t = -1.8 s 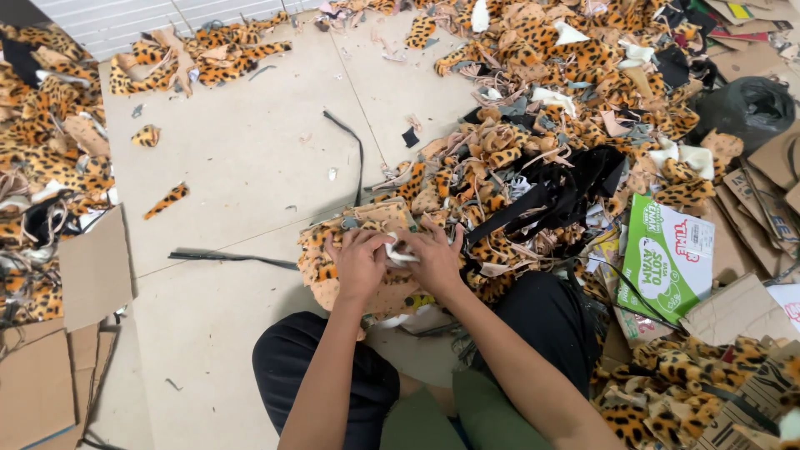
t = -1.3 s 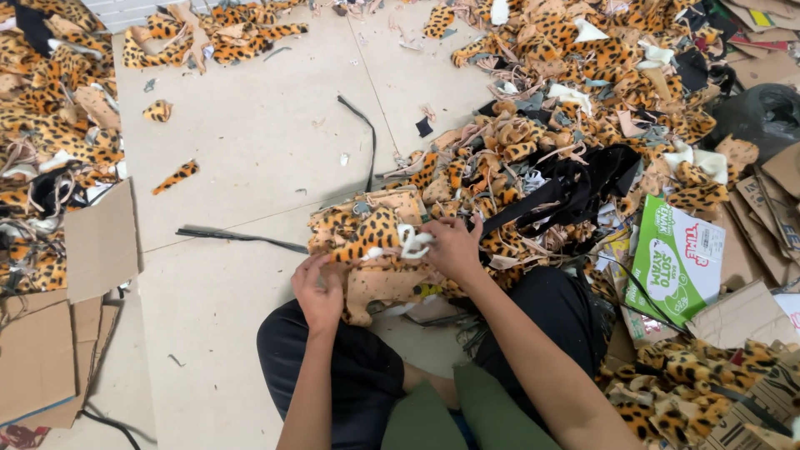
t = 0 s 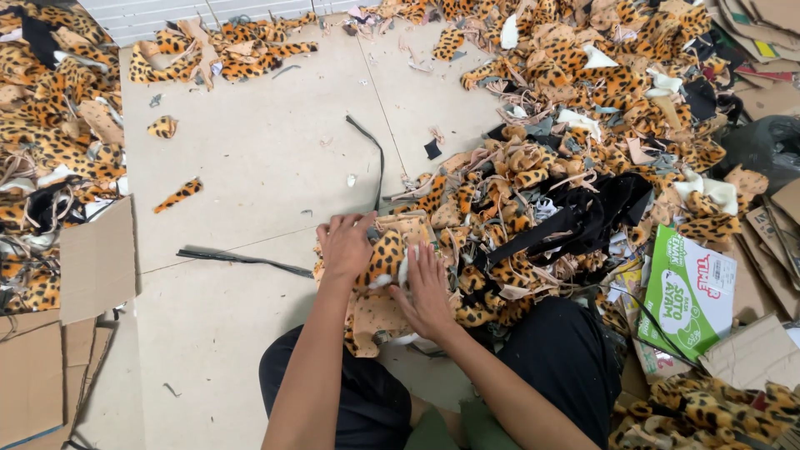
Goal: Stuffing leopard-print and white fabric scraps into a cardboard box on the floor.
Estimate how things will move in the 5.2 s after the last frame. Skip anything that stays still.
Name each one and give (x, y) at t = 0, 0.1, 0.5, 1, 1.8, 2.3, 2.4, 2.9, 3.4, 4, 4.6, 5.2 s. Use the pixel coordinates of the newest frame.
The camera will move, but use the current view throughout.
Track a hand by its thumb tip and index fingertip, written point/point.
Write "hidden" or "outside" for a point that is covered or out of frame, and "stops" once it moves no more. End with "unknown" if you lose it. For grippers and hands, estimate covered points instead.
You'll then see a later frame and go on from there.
leopard-print and white fur scraps: (385, 260) (385, 259) (377, 263) (368, 261) (369, 260) (360, 266) stops
bunch of black fabric strips: (585, 215) (585, 215) (585, 215) (585, 215) (585, 215) (585, 215) (585, 215) (585, 215) (587, 220) (600, 206) (633, 203) (633, 203)
handful of white and leopard-print scraps: hidden hidden hidden hidden hidden hidden hidden hidden hidden hidden (571, 242) (547, 205)
left hand: (364, 235)/(375, 219) (366, 236)/(377, 230) (373, 242)/(381, 241) (348, 261)/(347, 253) (370, 279)/(360, 257) (368, 326)/(363, 322) (372, 323)/(369, 317) (369, 313)/(367, 304) (508, 262)/(507, 255) (615, 230)/(589, 223) (596, 232)/(607, 211) (546, 204)/(541, 189)
right hand: (389, 286)/(408, 246) (382, 288)/(401, 247) (375, 280)/(382, 244) (376, 277)/(382, 243) (378, 275)/(379, 245) (386, 275)/(387, 243) (388, 277)/(388, 245) (388, 276)/(389, 240) (568, 240)/(609, 239) (586, 231)/(588, 223) (595, 255)/(610, 247) (584, 245)/(626, 234)

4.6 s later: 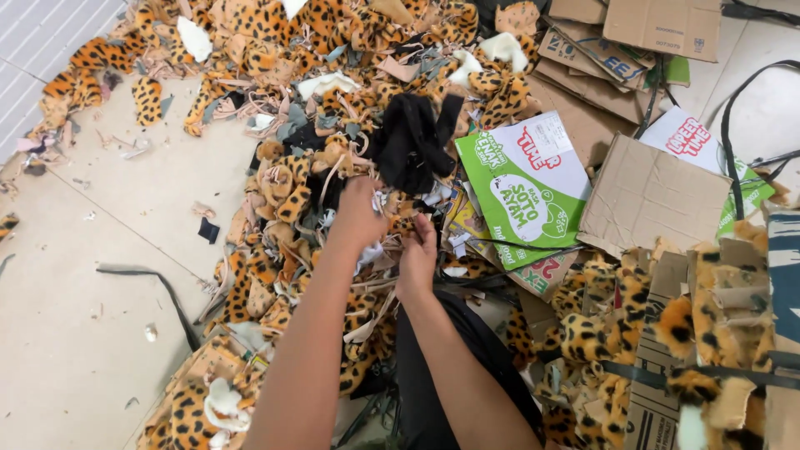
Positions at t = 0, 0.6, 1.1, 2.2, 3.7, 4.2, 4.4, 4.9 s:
handful of white and leopard-print scraps: (369, 250) (303, 247) (265, 277) (217, 284) (187, 434) (174, 439) (170, 448) outside
left hand: (384, 222)/(381, 189) (296, 252)/(286, 234) (262, 268)/(250, 274) (261, 282)/(244, 280) outside/(160, 428) outside outside/(157, 449) outside
right hand: (406, 238)/(419, 214) (381, 246)/(413, 200) (372, 234)/(378, 226) (361, 277)/(354, 239) (188, 428)/(165, 417) (214, 401)/(185, 385) (186, 448)/(137, 407) (180, 417)/(160, 432)

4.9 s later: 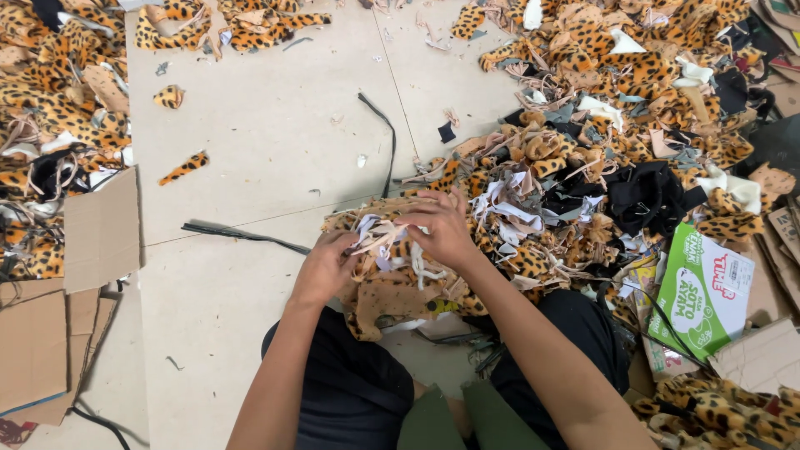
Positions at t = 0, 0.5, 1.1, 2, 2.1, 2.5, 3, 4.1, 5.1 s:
handful of white and leopard-print scraps: (381, 241) (385, 234) (381, 234) (396, 239) (396, 240) (394, 241) (386, 237) (391, 238) (406, 232)
left hand: (358, 257)/(361, 239) (378, 255)/(373, 246) (367, 253)/(362, 242) (382, 244)/(387, 230) (382, 244)/(387, 229) (383, 242)/(387, 229) (368, 244)/(374, 225) (386, 261)/(385, 237) (400, 220)/(415, 216)
right hand: (406, 225)/(395, 223) (388, 250)/(376, 219) (394, 249)/(385, 226) (407, 221)/(425, 199) (412, 221)/(420, 204) (395, 230)/(388, 206) (395, 238)/(390, 214) (386, 255)/(380, 230) (387, 253)/(383, 233)

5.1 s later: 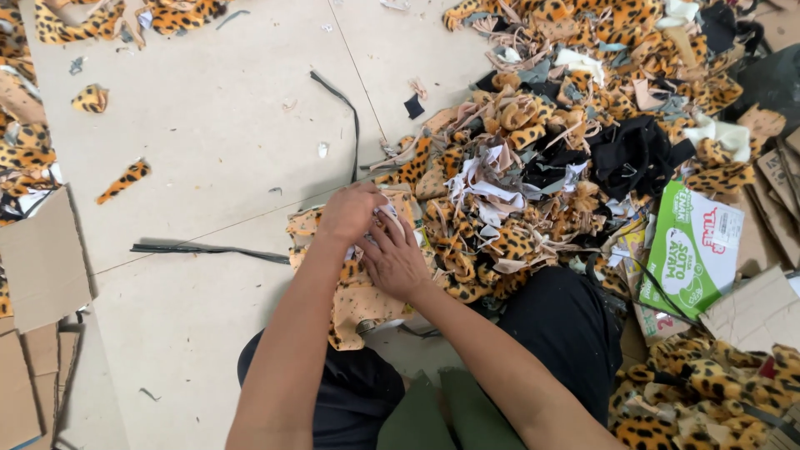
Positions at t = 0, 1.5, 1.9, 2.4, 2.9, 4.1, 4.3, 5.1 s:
handful of white and leopard-print scraps: (379, 225) (358, 230) (358, 241) stops
handful of white, beige and gray scraps: (488, 183) (488, 183) (488, 183) (488, 183) (492, 174) (480, 203) (474, 214) (419, 267)
long black fabric scrap: hidden hidden hidden hidden hidden (519, 211) (528, 219) (471, 256)
left hand: (371, 212)/(387, 206) (357, 253)/(338, 229) (351, 255)/(334, 229) (483, 249)/(494, 238) (515, 210)/(524, 175) (507, 230)/(485, 193) (486, 207)/(479, 198) (415, 254)/(415, 247)
right hand: (358, 254)/(351, 233) (356, 256)/(342, 231) (377, 262)/(367, 233) (559, 230)/(567, 215) (564, 227)/(573, 220) (512, 235)/(507, 216) (521, 232)/(521, 215) (487, 262)/(491, 243)

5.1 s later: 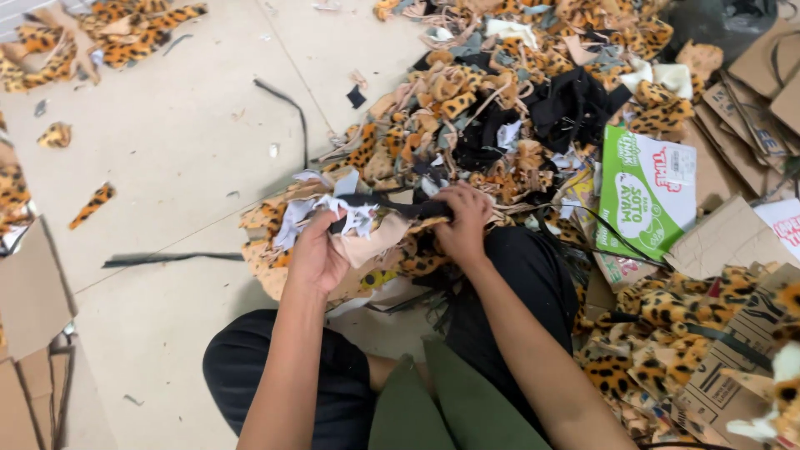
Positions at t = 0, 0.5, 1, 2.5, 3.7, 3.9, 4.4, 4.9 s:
handful of white, beige and gray scraps: (360, 229) (366, 261) (372, 260) (402, 251) (411, 208) (409, 207) (387, 229) (337, 243)
long black fabric scrap: (400, 206) (418, 184) (400, 203) (442, 184) (449, 182) stops
left hand: (346, 212)/(346, 206) (342, 253)/(354, 246) (356, 249)/(363, 242) (399, 234)/(393, 227) (405, 194)/(403, 182) (385, 191)/(390, 177) (377, 221)/(369, 207) (323, 227)/(328, 219)
right hand: (434, 220)/(433, 201) (455, 153)/(447, 131) (406, 269)/(388, 186) (520, 167)/(525, 167) (413, 257)/(412, 232) (417, 232)/(414, 217) (450, 214)/(436, 197) (362, 244)/(354, 225)

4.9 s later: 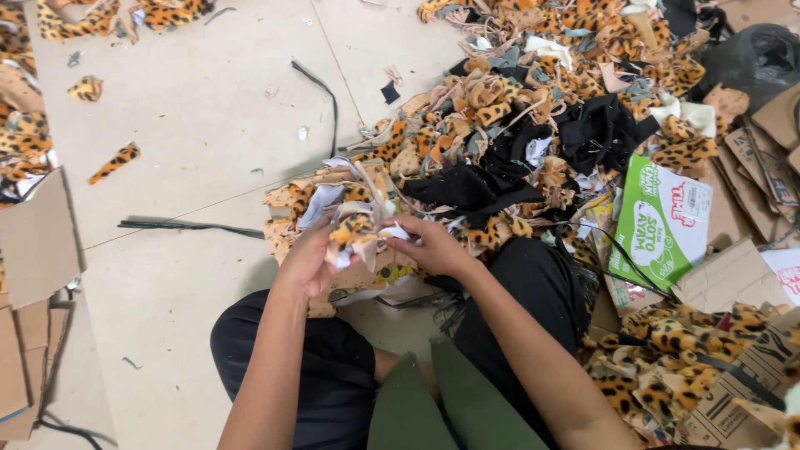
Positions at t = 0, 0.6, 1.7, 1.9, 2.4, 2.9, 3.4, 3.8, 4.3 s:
handful of white, beige and gray scraps: (358, 238) (348, 248) (334, 253) (331, 253) (336, 253) (345, 255) (361, 251) (343, 258) (357, 247)
left hand: (349, 220)/(353, 214) (338, 267)/(338, 248) (328, 273)/(330, 267) (314, 274)/(321, 268) (329, 274)/(329, 266) (341, 271)/(337, 260) (367, 261)/(369, 251) (391, 275)/(371, 230) (359, 244)/(356, 217)
right hand: (384, 242)/(379, 222) (363, 268)/(351, 235) (342, 271)/(321, 252) (342, 268)/(323, 252) (343, 270)/(324, 255) (393, 231)/(376, 220) (428, 252)/(430, 245) (380, 247)/(378, 246) (415, 249)/(408, 225)

